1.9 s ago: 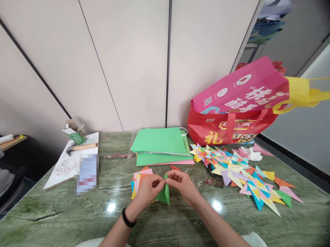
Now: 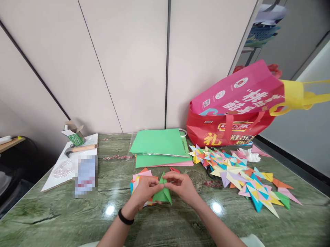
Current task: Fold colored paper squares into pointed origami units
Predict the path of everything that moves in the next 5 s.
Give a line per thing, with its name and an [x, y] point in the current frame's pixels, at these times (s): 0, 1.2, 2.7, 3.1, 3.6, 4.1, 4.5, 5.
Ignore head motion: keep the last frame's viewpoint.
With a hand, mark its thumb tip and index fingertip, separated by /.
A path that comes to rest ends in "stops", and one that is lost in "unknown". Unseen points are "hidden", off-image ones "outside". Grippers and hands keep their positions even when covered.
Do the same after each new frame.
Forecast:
left hand: [168, 185]/[163, 192] [167, 192]/[163, 196] [167, 189]/[160, 194] [167, 189]/[160, 194] [167, 190]/[158, 194] [168, 192]/[161, 196] stops

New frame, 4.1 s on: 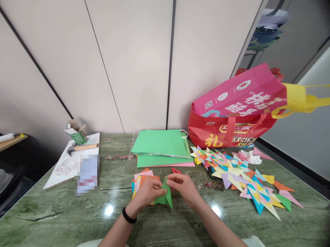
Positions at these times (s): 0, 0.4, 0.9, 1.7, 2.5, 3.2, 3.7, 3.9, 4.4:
green folded origami paper: [165, 195] [166, 195] [168, 197] [166, 191] [165, 190] [151, 178] [160, 183] [159, 181] [163, 185]
right hand: [167, 182]/[166, 180] [166, 182]/[168, 183] [166, 179]/[168, 184] [167, 179]/[168, 184] [166, 180]/[167, 186] [168, 181]/[167, 181] [165, 186]/[163, 181] [164, 184]/[163, 181] [165, 181]/[166, 175]

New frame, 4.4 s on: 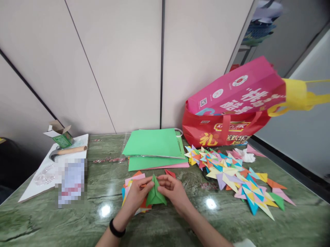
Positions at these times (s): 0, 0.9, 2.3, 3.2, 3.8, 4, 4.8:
green folded origami paper: [155, 193] [157, 189] [159, 191] [159, 195] [157, 197] [157, 198] [156, 203]
left hand: [156, 184]/[160, 181] [155, 186]/[158, 182] [155, 183]/[155, 181] [158, 188]/[156, 187] [158, 187]/[155, 186] [158, 188]/[156, 188] [160, 192]/[158, 197]
right hand: [157, 189]/[158, 181] [159, 186]/[161, 184] [161, 188]/[159, 186] [160, 190]/[159, 187] [159, 189]/[160, 187] [158, 190]/[160, 186] [157, 192]/[157, 189]

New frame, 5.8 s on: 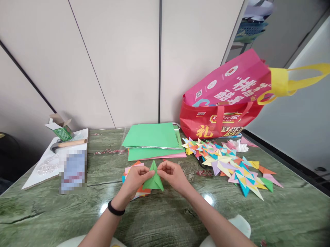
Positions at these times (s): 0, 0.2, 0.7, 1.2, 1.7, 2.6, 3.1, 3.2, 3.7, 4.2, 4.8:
green folded origami paper: [154, 178] [152, 177] [152, 177] [153, 178] [154, 176] [153, 175] [154, 175] [155, 174] [156, 170] [157, 168] [158, 171]
left hand: [157, 172]/[152, 179] [155, 171]/[151, 176] [156, 176]/[154, 173] [157, 177]/[154, 175] [158, 176]/[155, 174] [158, 178]/[154, 175] [159, 179]/[156, 176] [157, 173]/[157, 177] [161, 179]/[158, 176] [159, 176]/[159, 174] [163, 179]/[158, 181]
right hand: [157, 172]/[158, 172] [157, 173]/[155, 171] [157, 176]/[155, 171] [159, 174]/[156, 171] [157, 172]/[157, 171] [158, 179]/[156, 177] [156, 181]/[161, 170] [157, 179]/[161, 168] [157, 176]/[158, 173] [160, 173]/[159, 172] [156, 173]/[159, 176]

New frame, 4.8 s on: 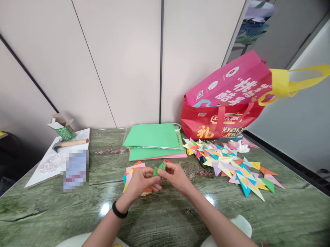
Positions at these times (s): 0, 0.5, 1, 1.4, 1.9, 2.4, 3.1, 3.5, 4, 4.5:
green folded origami paper: [159, 171] [160, 175] [156, 170] [158, 175] [154, 174] [153, 175] [153, 174] [153, 173] [154, 170] [151, 171]
left hand: [164, 178]/[159, 180] [165, 182]/[163, 184] [162, 178]/[160, 178] [162, 176]/[164, 174] [158, 172]/[160, 169] [156, 170]/[156, 163] [158, 173]/[157, 169] [160, 173]/[159, 169] [161, 183]/[160, 160] [156, 168]/[156, 161]
right hand: [158, 172]/[160, 176] [158, 171]/[162, 176] [162, 166]/[164, 169] [161, 171]/[161, 170] [157, 179]/[157, 169] [162, 170]/[157, 170] [162, 175]/[156, 173] [161, 173]/[158, 169] [163, 170]/[160, 168] [160, 171]/[156, 164]

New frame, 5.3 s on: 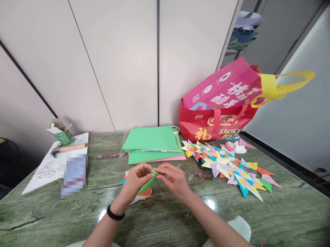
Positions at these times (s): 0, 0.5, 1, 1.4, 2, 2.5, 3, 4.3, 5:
green folded origami paper: [149, 182] [151, 185] [150, 186] [151, 186] [158, 175] [156, 177] [158, 168] [157, 177] [155, 173]
left hand: [157, 174]/[153, 172] [155, 175]/[153, 173] [155, 176]/[153, 175] [157, 176]/[154, 177] [157, 177]/[157, 175] [156, 176]/[157, 179] [156, 179]/[159, 177] [157, 173]/[155, 179] [155, 171]/[152, 174]
right hand: [158, 177]/[153, 170] [158, 177]/[153, 174] [158, 178]/[153, 175] [157, 178]/[156, 177] [159, 175]/[158, 175] [158, 177]/[158, 179] [159, 174]/[161, 162] [158, 175]/[160, 168] [155, 175]/[159, 179]

